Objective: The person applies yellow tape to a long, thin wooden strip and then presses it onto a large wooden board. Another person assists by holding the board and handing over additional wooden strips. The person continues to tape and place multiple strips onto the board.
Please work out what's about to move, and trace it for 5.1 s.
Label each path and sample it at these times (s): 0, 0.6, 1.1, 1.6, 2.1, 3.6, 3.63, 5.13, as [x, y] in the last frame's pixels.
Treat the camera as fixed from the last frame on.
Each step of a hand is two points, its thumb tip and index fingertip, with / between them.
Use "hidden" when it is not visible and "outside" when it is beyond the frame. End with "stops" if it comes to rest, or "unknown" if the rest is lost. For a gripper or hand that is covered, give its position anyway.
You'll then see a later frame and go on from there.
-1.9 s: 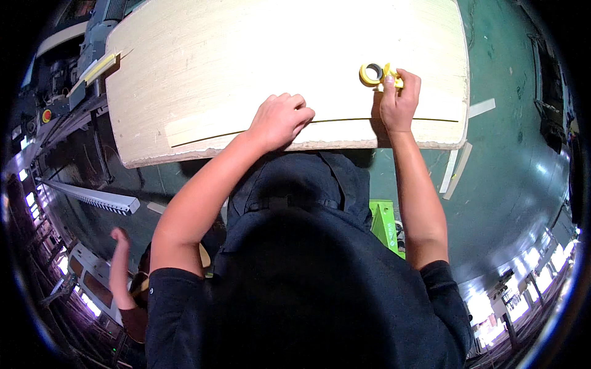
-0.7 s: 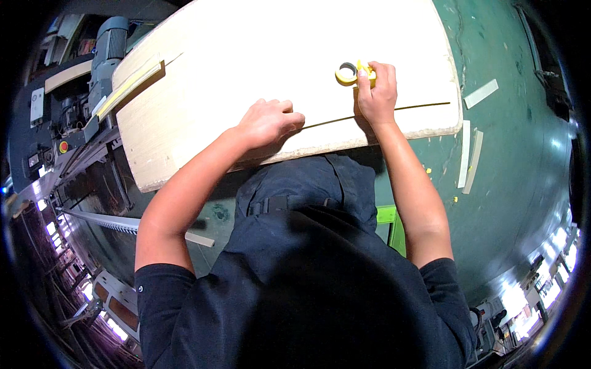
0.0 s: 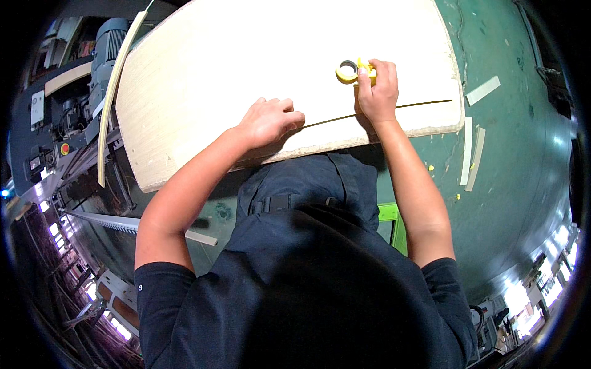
crumpled yellow tape wad: [367, 71] [370, 69] [372, 70] [367, 69] [371, 70] [372, 66] [374, 66] [163, 174]
left hand: [290, 126]/[297, 124] [301, 126]/[300, 126] [297, 126]/[305, 122] [300, 120]/[298, 120] [303, 123]/[298, 121] [277, 129]/[273, 125] [272, 129]/[269, 126] [148, 157]/[147, 148]
right hand: [360, 71]/[369, 62] [367, 70]/[373, 64] [368, 71]/[374, 64] [363, 70]/[369, 62] [367, 70]/[373, 64] [369, 68]/[376, 60] [370, 68]/[377, 61] [147, 201]/[129, 191]

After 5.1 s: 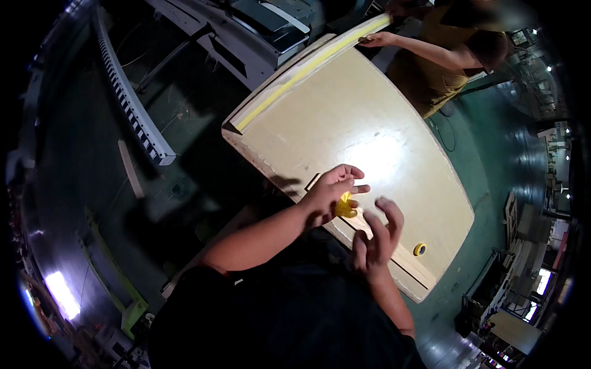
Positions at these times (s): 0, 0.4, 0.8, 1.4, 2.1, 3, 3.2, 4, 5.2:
long thin wooden strip: [377, 238] [377, 238] [377, 238] [376, 237] [365, 241] [369, 237] stops
crumpled yellow tape wad: [345, 206] [334, 212] hidden hidden hidden hidden hidden hidden hidden
left hand: [353, 181]/[361, 176] [327, 161]/[359, 165] [331, 194]/[345, 188] [203, 190]/[199, 188] [270, 214]/[269, 212] [301, 193]/[317, 174] [301, 193]/[316, 175] [302, 193]/[320, 175] [303, 187]/[315, 177]
right hand: [355, 228]/[362, 207] [326, 228]/[348, 177] [337, 184]/[360, 148] [381, 245]/[387, 232] [367, 253]/[377, 246] [313, 200]/[317, 190] [309, 200]/[313, 188] [316, 197]/[315, 188] [316, 194]/[315, 186]

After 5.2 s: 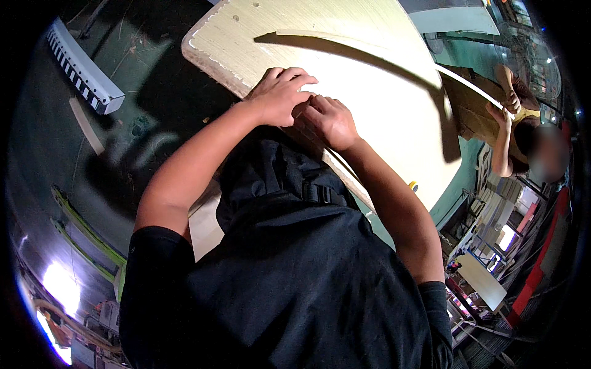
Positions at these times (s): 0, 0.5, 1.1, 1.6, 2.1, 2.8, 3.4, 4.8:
long yellow tape strip: hidden hidden hidden [328, 133] [344, 157] [347, 153] [348, 161] [372, 170]
left hand: [289, 113]/[305, 101] [294, 119]/[312, 99] [295, 123]/[319, 105] [301, 130]/[319, 106] [296, 129]/[315, 106] [322, 150]/[338, 128] [323, 150]/[337, 129] [318, 147]/[334, 125]
right hand: [307, 122]/[306, 112] [322, 130]/[319, 119] [314, 116]/[321, 123] [334, 139]/[334, 147] [356, 167]/[355, 175] [339, 156]/[340, 142] [373, 174]/[373, 158] [373, 157]/[380, 157]

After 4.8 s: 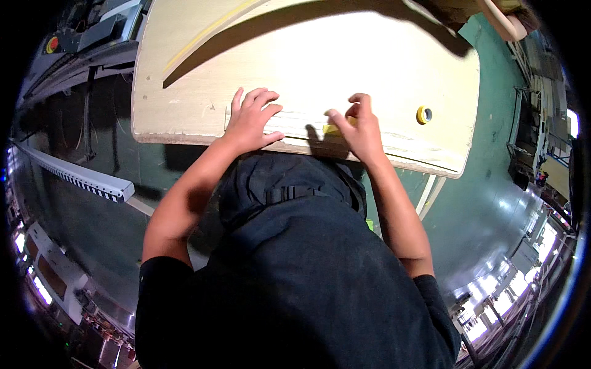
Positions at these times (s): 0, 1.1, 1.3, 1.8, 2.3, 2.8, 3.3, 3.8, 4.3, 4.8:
long yellow tape strip: [336, 127] [343, 137] [341, 137] [371, 147] [390, 145] [385, 112] [392, 102] [417, 116] [436, 141] [416, 145]
left hand: [278, 136]/[279, 107] [316, 141]/[313, 111] [317, 141]/[316, 114] [319, 140]/[320, 116] [317, 142]/[318, 116] [340, 145]/[339, 121] [341, 144]/[341, 122] [341, 144]/[340, 123] [344, 144]/[344, 122] [360, 148]/[366, 137]
right hand: [334, 112]/[348, 106] [351, 142]/[352, 136] [350, 140]/[351, 137] [386, 152]/[390, 154] [410, 152]/[409, 150] [391, 97]/[382, 100] [400, 79]/[392, 87] [437, 89]/[427, 95] [461, 131]/[450, 132] [437, 132]/[429, 136]

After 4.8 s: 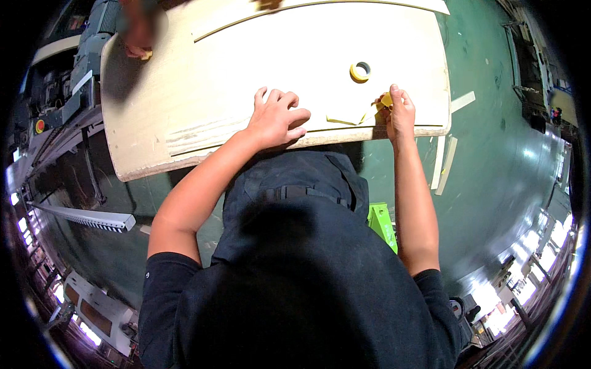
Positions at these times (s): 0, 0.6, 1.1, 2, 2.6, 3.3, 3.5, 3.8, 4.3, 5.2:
long yellow tape strip: [374, 109] [375, 110] [374, 108] [374, 107] [375, 107] [377, 110] [367, 110] [347, 114] [341, 116] [352, 122]
small yellow tape scrap: hidden hidden hidden [290, 119] [262, 130] [199, 217] [188, 214] [171, 196] hidden hidden
left hand: [301, 132]/[303, 119] [300, 131]/[299, 116] [301, 122]/[302, 116] [285, 118]/[288, 111] [247, 128]/[248, 126] [201, 214]/[201, 212] [185, 212]/[185, 211] [171, 199]/[169, 195] [227, 167]/[226, 168] [321, 133]/[322, 107]
right hand: [393, 85]/[388, 94] [392, 85]/[388, 95] [389, 85]/[387, 94] [390, 85]/[385, 94] [393, 85]/[386, 93] [395, 85]/[389, 85] [365, 91]/[367, 91] [337, 118]/[350, 111] [336, 121]/[346, 113] [353, 127]/[358, 123]

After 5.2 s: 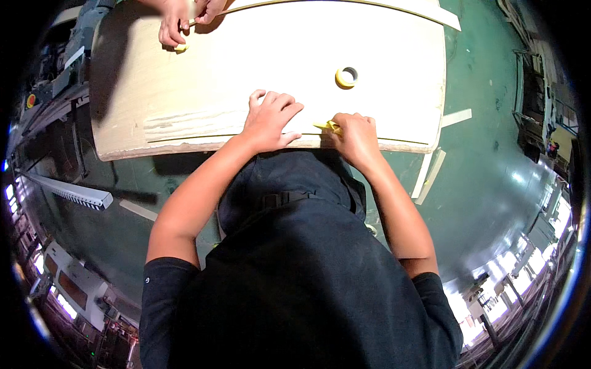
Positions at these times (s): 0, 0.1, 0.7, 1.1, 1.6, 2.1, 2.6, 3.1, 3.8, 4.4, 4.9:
long yellow tape strip: [331, 127] [350, 131] [422, 149] [395, 135] [359, 126] [402, 142] [439, 144] [416, 130] [419, 136] [445, 144] [472, 149]
left hand: [296, 134]/[301, 108] [292, 136]/[296, 108] [291, 136]/[294, 108] [314, 136]/[317, 103] [351, 136]/[358, 111] [352, 137]/[355, 111] [350, 136]/[352, 110] [388, 144]/[395, 115] stops
right hand: [330, 132]/[336, 129] [350, 137]/[356, 134] [424, 151]/[430, 153] [399, 121]/[398, 119] [359, 132]/[365, 121] [409, 148]/[406, 140] [438, 147]/[439, 138] [417, 121]/[417, 112] [426, 141]/[423, 134] [454, 149]/[450, 138] [476, 160]/[476, 146]

